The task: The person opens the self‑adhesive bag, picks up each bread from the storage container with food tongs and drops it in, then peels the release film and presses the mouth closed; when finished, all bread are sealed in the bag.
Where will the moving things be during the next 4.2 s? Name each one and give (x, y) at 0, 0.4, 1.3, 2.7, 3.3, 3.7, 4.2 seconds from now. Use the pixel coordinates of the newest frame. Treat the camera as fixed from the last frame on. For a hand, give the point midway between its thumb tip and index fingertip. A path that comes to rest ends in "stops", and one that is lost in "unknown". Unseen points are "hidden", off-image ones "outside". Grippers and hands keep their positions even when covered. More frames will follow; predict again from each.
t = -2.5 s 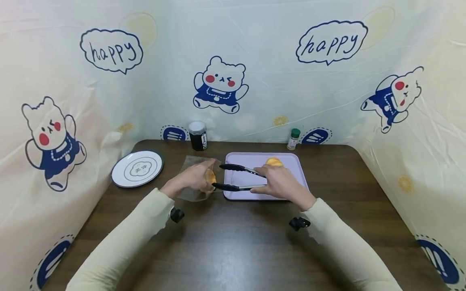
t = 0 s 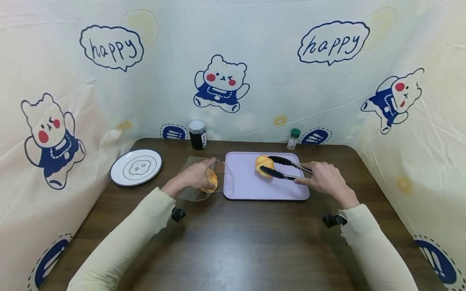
black-tipped metal tongs: (291, 171) (277, 169) (261, 178) (252, 179) (249, 179) stops
golden striped bread roll: (264, 167) (248, 164) (225, 176) (224, 177) (223, 177) (221, 180) (218, 180)
golden striped bread roll: (210, 181) (211, 181) (209, 185) hidden hidden (205, 188) (205, 189)
right hand: (293, 173) (280, 172) (260, 179) (251, 181) (248, 183) (251, 186) (247, 184)

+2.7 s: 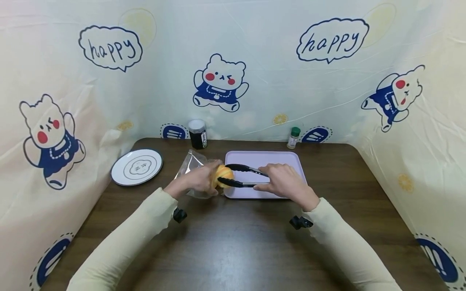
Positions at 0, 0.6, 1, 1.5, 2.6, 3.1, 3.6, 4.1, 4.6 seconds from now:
black-tipped metal tongs: (252, 178) (249, 178) (252, 184) (249, 182) (244, 180) (243, 181) (242, 180) stops
golden striped bread roll: (224, 176) (222, 177) (220, 180) (217, 179) (216, 178) stops
golden striped bread roll: hidden hidden (205, 188) (204, 188) hidden hidden hidden hidden (205, 167)
right hand: (250, 180) (247, 182) (251, 185) (246, 184) (242, 183) (242, 185) (239, 182) stops

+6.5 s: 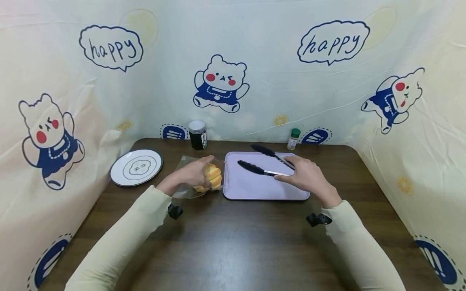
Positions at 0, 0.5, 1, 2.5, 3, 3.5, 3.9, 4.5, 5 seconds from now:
black-tipped metal tongs: (275, 166) (310, 157) (326, 167) (323, 173) (327, 179) stops
clear self-adhesive bag: (199, 177) (198, 177) (198, 177) (205, 171) (211, 167) (215, 168) (216, 169) (218, 169) (230, 170)
golden striped bread roll: (212, 175) (212, 175) (212, 176) (215, 165) (221, 161) (226, 162) (227, 163) (227, 162) (230, 160)
golden striped bread roll: (202, 185) (202, 185) (202, 185) (209, 176) (215, 174) (219, 175) (220, 176) (221, 175) (230, 173)
left hand: (205, 171) (205, 171) (206, 172) (205, 155) (209, 150) (215, 151) (219, 153) (220, 152) (216, 149)
right hand: (274, 168) (306, 163) (322, 171) (303, 163) (256, 175) (226, 184) (222, 177) (222, 178) (232, 170)

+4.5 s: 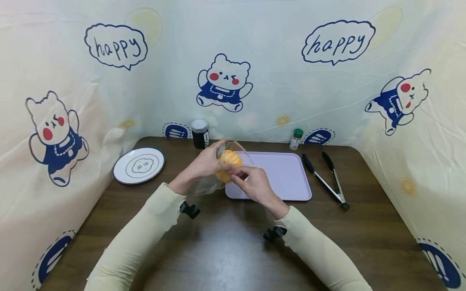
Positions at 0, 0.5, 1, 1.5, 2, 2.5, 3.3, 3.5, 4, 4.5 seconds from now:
clear self-adhesive bag: (221, 168) (232, 169) (233, 173) (236, 174) (240, 172) (241, 169) (234, 164) (235, 164) (236, 161) (237, 160)
golden striped bread roll: (224, 175) (232, 172) (237, 174) (241, 177) (244, 176) (243, 170) (239, 167) stops
left hand: (223, 152) (219, 148) (220, 154) (215, 149) (215, 157) (213, 152) (208, 143) (209, 141) stops
right hand: (225, 177) (235, 169) (240, 162) (242, 162) (245, 158) (249, 155) (253, 155) (254, 155) (256, 151) (257, 152)

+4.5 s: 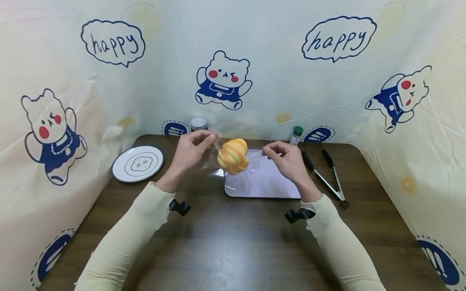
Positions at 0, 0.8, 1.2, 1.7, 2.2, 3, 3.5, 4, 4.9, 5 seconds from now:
clear self-adhesive bag: (236, 158) (233, 163) (230, 165) (227, 171) (226, 175) (227, 178) (227, 179) (228, 178) (232, 165) (231, 165)
golden striped bread roll: (232, 154) (234, 160) (234, 162) (236, 167) (234, 171) (235, 175) (235, 176) (236, 173) (234, 164) (234, 164)
golden striped bread roll: (238, 166) (227, 172) (219, 172) (219, 176) (218, 178) (219, 181) (219, 182) (220, 181) (219, 173) (219, 173)
left hand: (209, 136) (216, 139) (220, 142) (223, 146) (224, 149) (228, 155) (228, 156) (229, 151) (220, 147) (218, 147)
right hand: (256, 150) (258, 152) (259, 143) (241, 145) (232, 147) (226, 150) (229, 150) (233, 144) (250, 133) (253, 132)

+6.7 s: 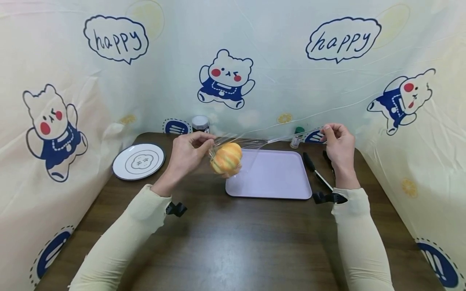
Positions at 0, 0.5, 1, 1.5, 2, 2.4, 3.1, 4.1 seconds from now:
clear self-adhesive bag: (232, 159) (232, 157) (215, 160) (216, 161) (217, 163) (218, 163) (222, 162) (227, 161)
golden striped bread roll: (229, 157) (232, 155) (218, 156) (219, 156) (221, 157) (222, 158) (225, 157) (232, 158)
golden striped bread roll: (219, 166) (224, 166) (204, 167) (205, 168) (206, 168) (207, 169) (210, 169) (217, 168)
thin release film strip: (293, 137) (298, 138) (318, 144) (332, 176) (324, 184) stops
left hand: (207, 140) (209, 139) (206, 137) (206, 136) (207, 138) (207, 139) (210, 138) (217, 138)
right hand: (319, 126) (323, 126) (336, 127) (324, 152) (320, 166) (321, 166) (306, 150) (249, 155)

